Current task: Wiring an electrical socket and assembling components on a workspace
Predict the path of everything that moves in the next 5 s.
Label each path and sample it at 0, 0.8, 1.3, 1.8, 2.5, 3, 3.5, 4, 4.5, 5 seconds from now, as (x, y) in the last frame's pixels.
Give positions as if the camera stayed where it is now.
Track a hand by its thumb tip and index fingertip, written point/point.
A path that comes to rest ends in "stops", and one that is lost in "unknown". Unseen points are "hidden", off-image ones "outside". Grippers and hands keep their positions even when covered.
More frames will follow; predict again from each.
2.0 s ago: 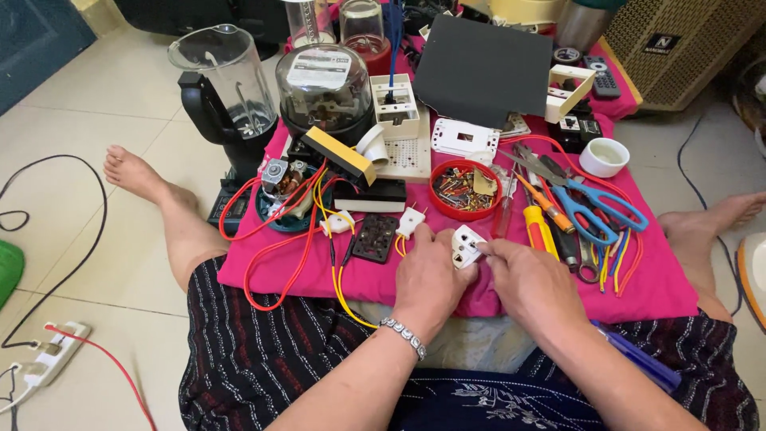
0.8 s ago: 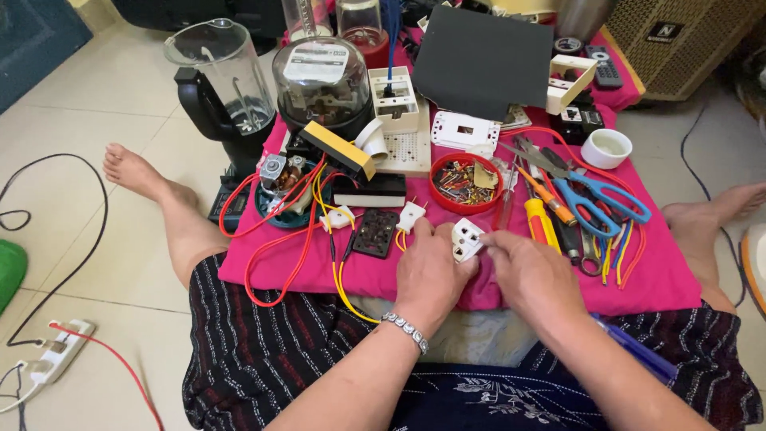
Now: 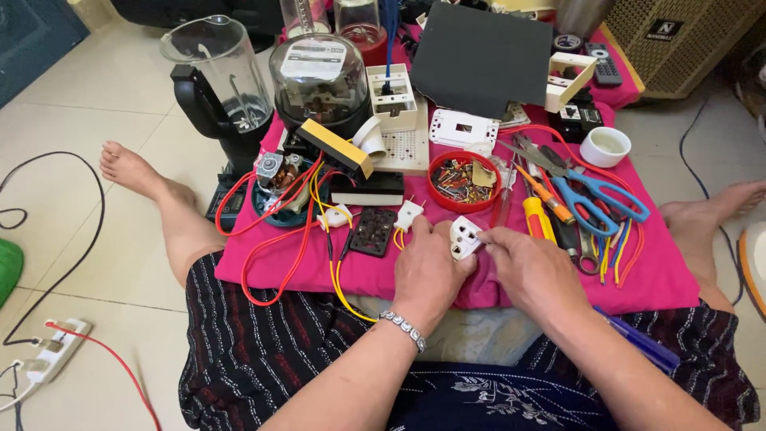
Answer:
long screwdriver with blue handle: (639, 341) (638, 344) (634, 358) (643, 350) (640, 349) (635, 353) (637, 340) (638, 341) (634, 342) (651, 339)

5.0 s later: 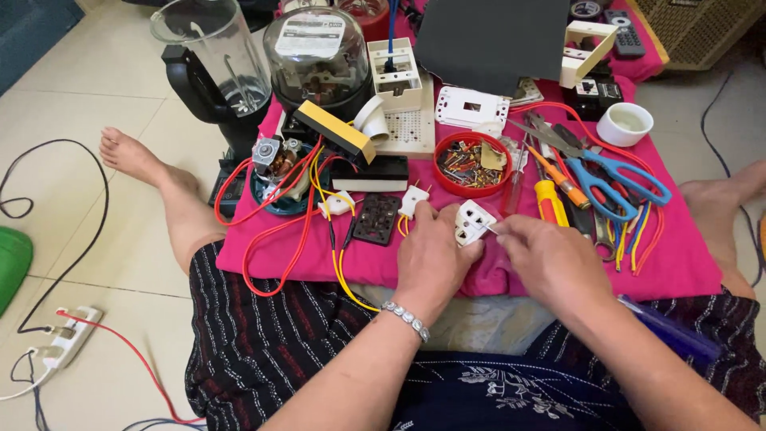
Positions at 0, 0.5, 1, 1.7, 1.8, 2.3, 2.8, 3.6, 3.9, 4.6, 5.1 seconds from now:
white double socket: (473, 223) (486, 237) (484, 229) (483, 229) (481, 227) (477, 225) stops
long screwdriver with blue handle: (673, 332) (508, 226) (505, 230) (499, 226) (494, 226) (485, 230) (490, 229) (670, 365) (670, 358) (660, 340) (663, 332)
left hand: (478, 247)/(459, 215) (447, 241)/(494, 211) (503, 264)/(459, 207) (483, 258)/(469, 194) (496, 258)/(461, 193) (492, 257)/(458, 202) (493, 256)/(457, 201) (488, 258)/(455, 203) stops
right hand: (510, 243)/(498, 241) (524, 245)/(514, 237) (519, 248)/(508, 238) (510, 244)/(498, 225) (509, 246)/(496, 229) (501, 251)/(486, 234) (503, 248)/(489, 230) (502, 257)/(491, 243) (502, 252)/(490, 244) (500, 254)/(484, 254) (497, 252)/(486, 256)

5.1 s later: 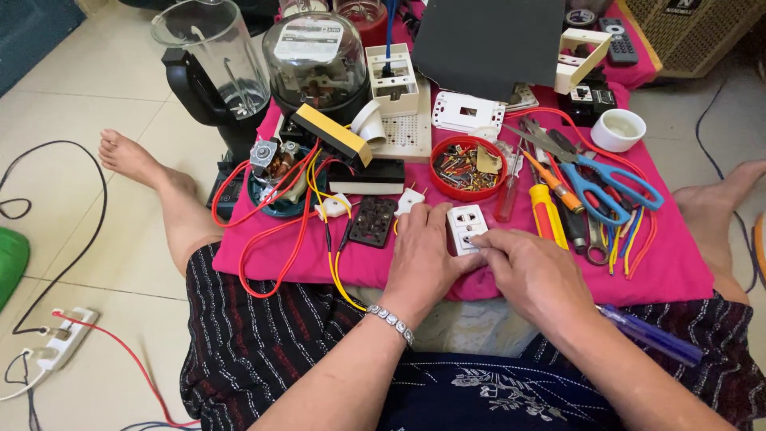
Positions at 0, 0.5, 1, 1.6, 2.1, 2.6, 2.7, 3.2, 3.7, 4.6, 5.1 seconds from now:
long screwdriver with blue handle: (655, 336) (643, 358) (649, 351) (641, 353) (633, 354) (495, 233) (646, 353) (499, 222) (478, 232) (634, 336) (471, 229)
left hand: (481, 257)/(448, 208) (481, 257)/(447, 207) (483, 254)/(447, 205) (483, 256)/(449, 207) (480, 245)/(449, 207) (487, 251)/(445, 211) (484, 257)/(446, 203) (490, 254)/(449, 218) (466, 255)/(451, 215) stops
right hand: (491, 256)/(480, 260) (489, 256)/(479, 259) (495, 253)/(484, 254) (493, 255)/(480, 256) (486, 255)/(473, 256) (506, 251)/(496, 245) (510, 242)/(499, 235) (510, 236)/(496, 224) (491, 248)/(478, 239) (482, 240)/(470, 235) (484, 238)/(471, 233)

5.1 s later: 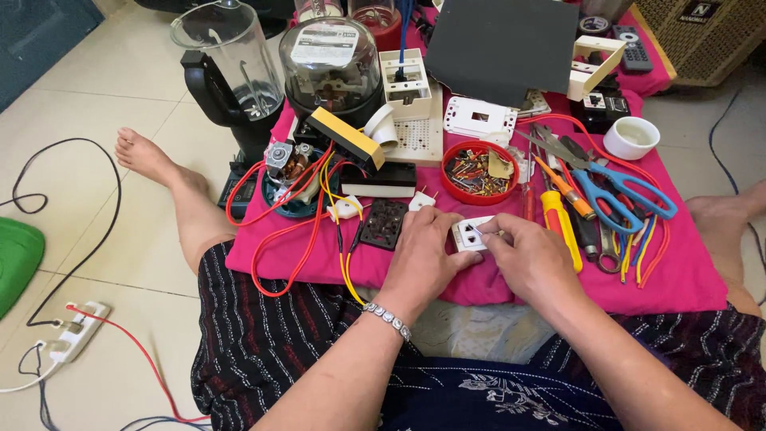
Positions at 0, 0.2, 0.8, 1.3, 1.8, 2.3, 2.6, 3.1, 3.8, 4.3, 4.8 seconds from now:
long screwdriver with blue handle: (481, 235) (649, 342) (475, 226) (477, 229) (477, 229) (657, 326) (652, 305) (651, 304) (653, 304) (648, 312) (633, 335)

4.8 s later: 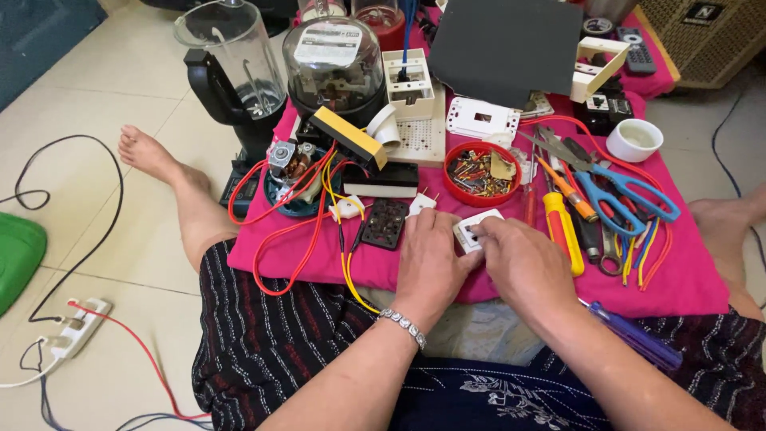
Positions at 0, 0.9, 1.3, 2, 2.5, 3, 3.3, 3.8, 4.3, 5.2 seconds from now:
white double socket: (476, 230) (477, 229) (479, 231) (479, 232) (481, 234) (480, 235) (480, 235) (478, 232) (479, 232) (500, 245)
long screwdriver with blue handle: (638, 339) (489, 236) (662, 339) (662, 326) (677, 279) (675, 272) (676, 267) (668, 292) (655, 361) (519, 240)
left hand: (480, 255)/(457, 225) (485, 254)/(455, 228) (485, 260)/(467, 219) (483, 259)/(467, 218) (485, 261)/(468, 220) (484, 261)/(467, 220) (485, 262)/(467, 221) (485, 258)/(465, 219) (484, 258)/(463, 223) (510, 274)/(490, 229)
right hand: (491, 242)/(477, 241) (493, 244)/(479, 234) (499, 243)/(485, 235) (495, 242)/(483, 239) (501, 240)/(490, 244) (502, 238)/(489, 244) (500, 239)/(489, 244) (498, 239)/(487, 237) (493, 246)/(485, 242) (526, 257)/(519, 244)

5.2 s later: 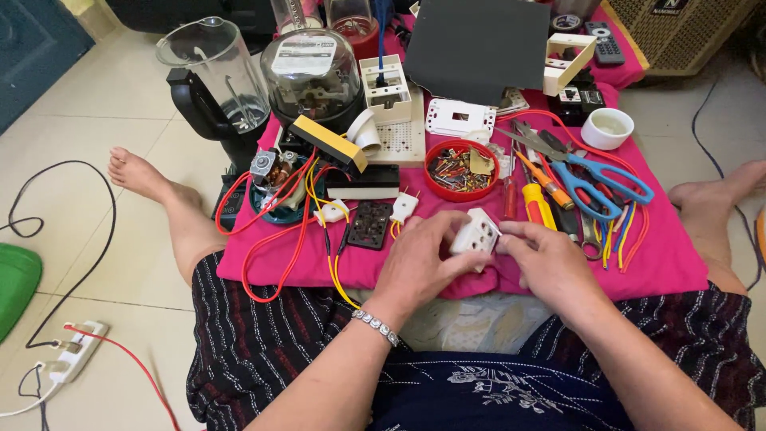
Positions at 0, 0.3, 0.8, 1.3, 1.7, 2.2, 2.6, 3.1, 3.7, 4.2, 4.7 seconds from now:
white double socket: (476, 236) (475, 236) (459, 224) (469, 233) (460, 234) (463, 231) (472, 246) (468, 239) (466, 227) stops
long screwdriver with blue handle: (498, 231) (498, 220) (491, 228) (496, 231) (484, 234) (484, 229) (495, 222) (492, 227) (475, 234) (655, 354) (645, 353)
left hand: (486, 263)/(466, 222) (494, 280)/(464, 203) (488, 246)/(432, 217) (478, 256)/(450, 222) (472, 256)/(445, 225) (468, 256)/(446, 221) (480, 297)/(467, 208) (482, 287)/(452, 199) (467, 251)/(444, 227) stops
right hand: (505, 247)/(499, 235) (508, 236)/(498, 222) (506, 247)/(497, 238) (513, 247)/(500, 236) (501, 251)/(490, 237) (497, 243)/(488, 232) (509, 242)/(499, 230) (504, 247)/(495, 236) (495, 252)/(481, 239) (490, 253)/(479, 248) (485, 256)/(476, 251)

